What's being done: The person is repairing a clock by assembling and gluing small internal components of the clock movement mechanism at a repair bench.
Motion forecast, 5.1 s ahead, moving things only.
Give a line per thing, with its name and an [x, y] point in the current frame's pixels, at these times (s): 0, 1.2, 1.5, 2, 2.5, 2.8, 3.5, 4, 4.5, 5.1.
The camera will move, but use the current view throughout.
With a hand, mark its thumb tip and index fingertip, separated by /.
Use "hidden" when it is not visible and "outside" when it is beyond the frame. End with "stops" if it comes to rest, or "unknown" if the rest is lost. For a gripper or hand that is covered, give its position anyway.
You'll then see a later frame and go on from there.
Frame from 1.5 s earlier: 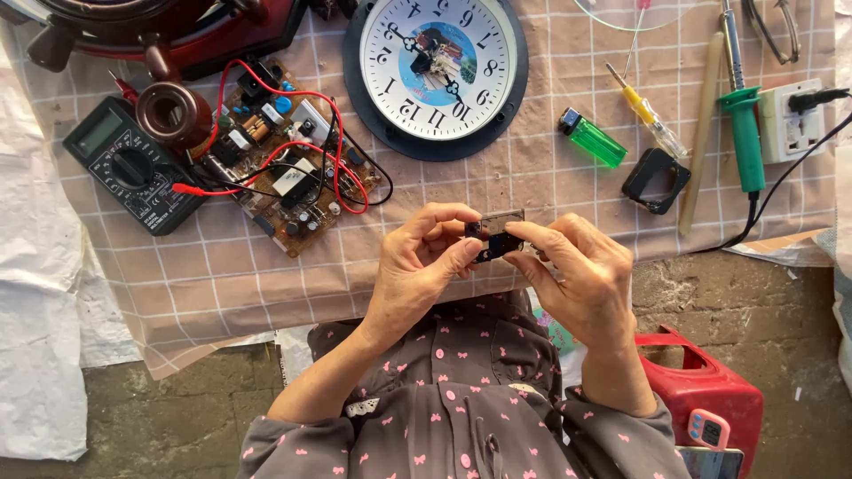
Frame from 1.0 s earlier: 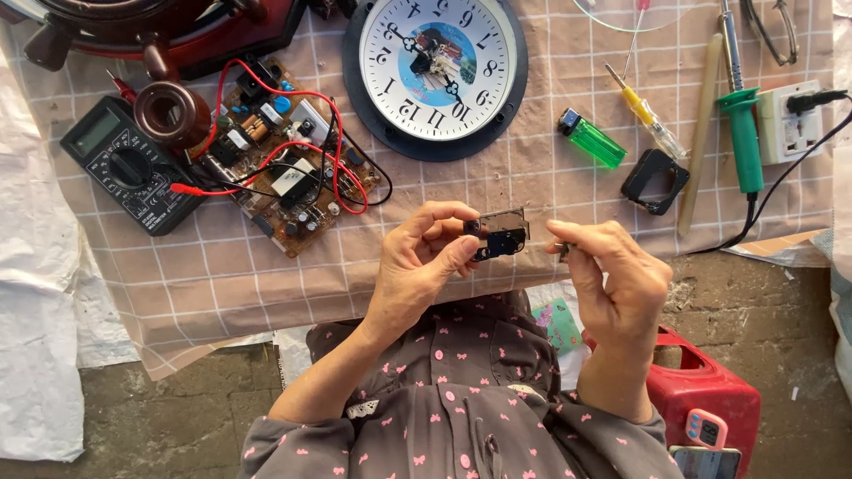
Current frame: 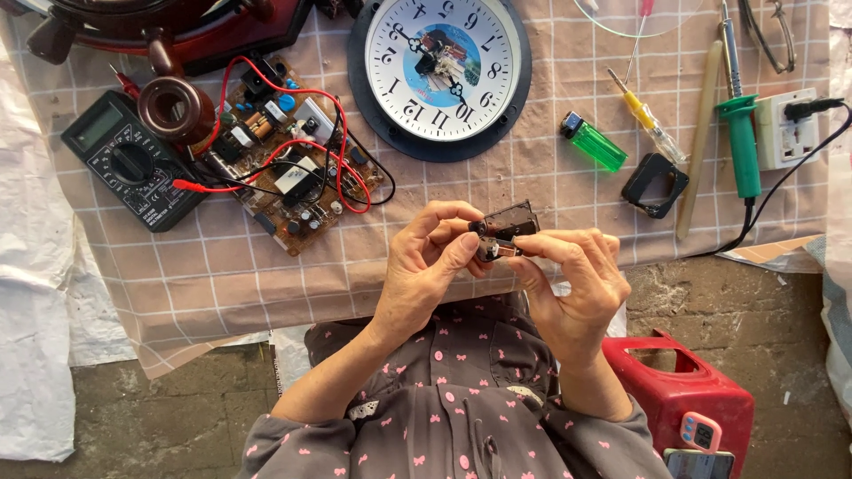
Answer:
dark translucent clock movement housing: [509, 224] [513, 221] [510, 226] [509, 229] [503, 230] [500, 231] [477, 196] [470, 183] stops
small black plastic inner plate: [510, 233] [518, 230] [513, 236] [507, 245] [504, 246] [503, 246] [492, 215] [537, 170] stops
small copper coil: [501, 250] [493, 253] [491, 257] [492, 260] [489, 256] [487, 255] [471, 213] [461, 186] [472, 197] [487, 212]
left hand: [476, 236]/[478, 219] [481, 240]/[481, 220] [487, 247]/[482, 221] [492, 247]/[484, 221] [487, 248]/[478, 221] [485, 247]/[476, 224] [468, 208]/[461, 184] [459, 189]/[460, 173] [461, 209]/[462, 182] [468, 205]/[465, 178]
right hand: [505, 253]/[517, 240] [498, 255]/[505, 244] [515, 261]/[526, 240] [517, 251]/[519, 226] [516, 250]/[517, 228] [516, 253]/[516, 230] [501, 217]/[510, 197] [538, 172]/[557, 154] [536, 172]/[556, 154] [545, 168]/[566, 137]

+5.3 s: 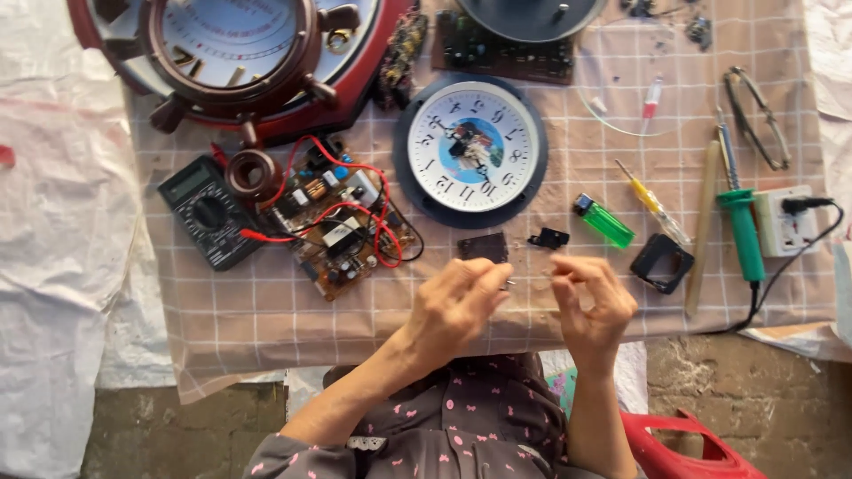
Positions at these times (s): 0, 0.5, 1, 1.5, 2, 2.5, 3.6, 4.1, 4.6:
small copper coil: [507, 283] [498, 296] [488, 309] [481, 323] [495, 294] [579, 155] [573, 150] stops
large round black clock back case: [530, 5] [530, 5] [530, 5] [530, 5] [530, 5] [530, 5] outside outside outside
left hand: [506, 289]/[511, 268] [502, 309]/[507, 292] [488, 311]/[494, 293] [492, 334]/[487, 306] [505, 316]/[495, 273] [465, 262]/[472, 241] [462, 252]/[468, 236] stops
right hand: [550, 273]/[551, 256] [507, 299]/[507, 296] [491, 303]/[491, 311] [496, 325]/[492, 327] [508, 290]/[509, 297] [585, 147]/[595, 160] [611, 6]/[601, 1] outside outside

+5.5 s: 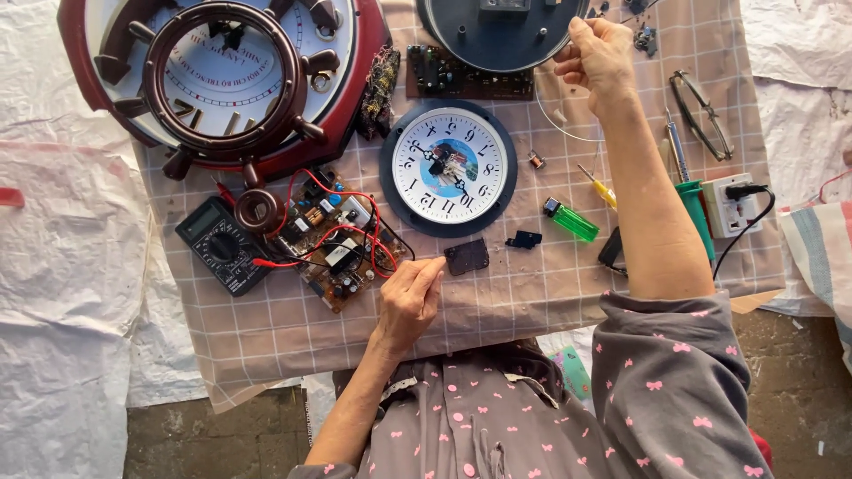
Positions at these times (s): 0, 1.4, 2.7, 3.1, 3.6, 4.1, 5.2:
large round black clock back case: [503, 7] [507, 59] stops
left hand: [439, 269]/[442, 257] [432, 272]/[435, 262] [350, 106]/[347, 97] [345, 131]/[337, 135] [456, 278]/[451, 265] [469, 280]/[455, 250] [446, 301]/[437, 281]
right hand: [571, 20]/[563, 33] [368, 117]/[388, 73] [389, 127]/[402, 120] [416, 118]/[423, 123] [585, 244]/[583, 244] [562, 287]/[565, 290] [550, 254]/[553, 255]

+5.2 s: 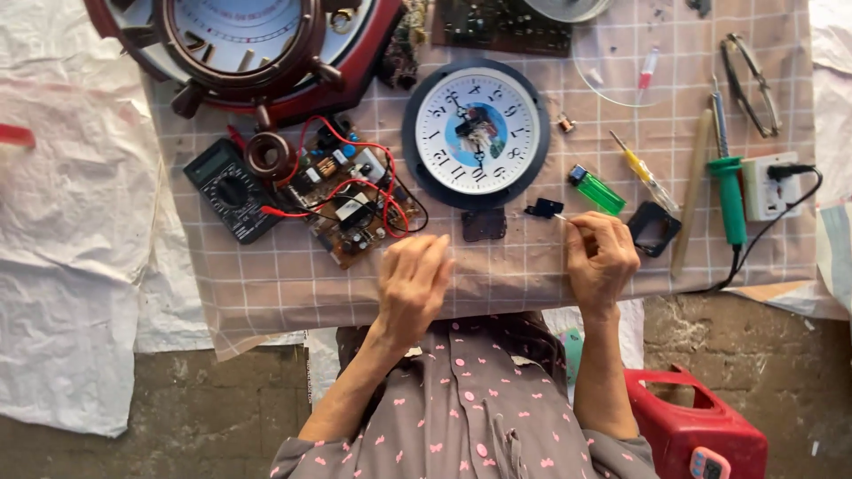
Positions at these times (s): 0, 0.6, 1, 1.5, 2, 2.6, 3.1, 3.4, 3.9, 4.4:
small white clock face with dark rim: [475, 133] [475, 133] [475, 133] [475, 133] [475, 133] [476, 130] [545, 93] [492, 120] [476, 122] [479, 124]
left hand: [455, 262]/[447, 239] [313, 279]/[289, 259] [304, 272]/[284, 246] [307, 253]/[283, 223] [304, 254]/[283, 223] [301, 266]/[278, 236] [304, 277]/[286, 243] [302, 288]/[283, 252] [143, 221]/[103, 201] [207, 139]/[201, 124]
right hand: [568, 221]/[572, 221] [422, 259]/[415, 230] [412, 251]/[409, 218] [437, 255]/[431, 230] [522, 215]/[519, 206] [535, 141]/[541, 159] [614, 123]/[606, 163] [551, 142]/[546, 163] [530, 148]/[534, 176] [643, 232]/[623, 237]

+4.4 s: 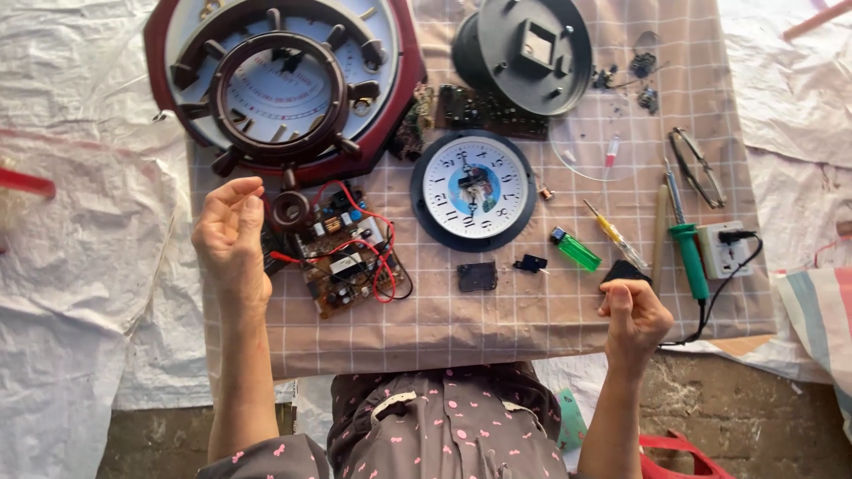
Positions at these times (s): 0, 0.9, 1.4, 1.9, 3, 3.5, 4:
large round black clock back case: [532, 49] [557, 35] outside [326, 63] hidden hidden [201, 196]
clear round glass clock cover: [595, 136] [595, 136] [595, 136] [605, 132] [719, 48] [667, 52] [687, 34]
pile of small dark scrap components: [631, 79] [631, 79] [631, 79] [631, 79] [631, 79] [635, 81] [627, 117]
left hand: [257, 194]/[254, 183] [490, 57]/[489, 33] [401, 24]/outside [243, 153]/[231, 110] unknown
right hand: [618, 283]/[602, 288] [667, 325]/[648, 331] [649, 175]/[644, 192] [649, 153]/[647, 166] [793, 28]/[774, 46] [702, 51]/[701, 65] [736, 40]/[729, 63]

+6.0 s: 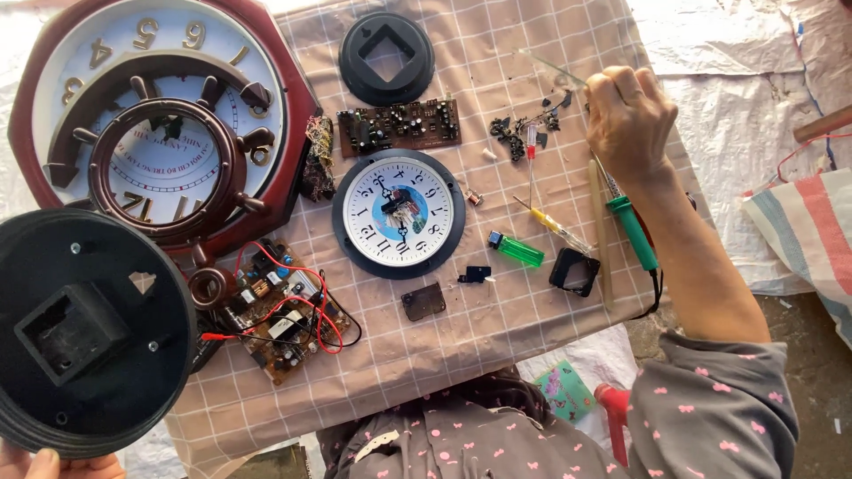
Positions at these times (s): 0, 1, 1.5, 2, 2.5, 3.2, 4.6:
large round black clock back case: [72, 333] [70, 321] [30, 356] [40, 355] [6, 383] [109, 259] [392, 130]
long narrow dark circuit board: [399, 126] [399, 126] [399, 126] [399, 126] [395, 127] [399, 67] hidden
clear round glass clock cover: [554, 71] [529, 50] [542, 47] stops
small round black cover with square hole: [386, 59] [386, 59] [386, 39] [500, 34] [504, 44] stops
pile of small dark scrap components: [528, 128] [511, 136] stops
left hand: [7, 442]/outside [59, 439]/[20, 402] [31, 476]/outside [39, 474]/[4, 432] outside [89, 352]/[59, 314] [168, 275]/[159, 245]
right hand: [588, 74]/[595, 89] [506, 33]/[507, 38] [409, 67]/[400, 50] [506, 68]/[504, 45] [437, 145]/[414, 90] [429, 102]/[432, 53] [581, 315]/[581, 298]

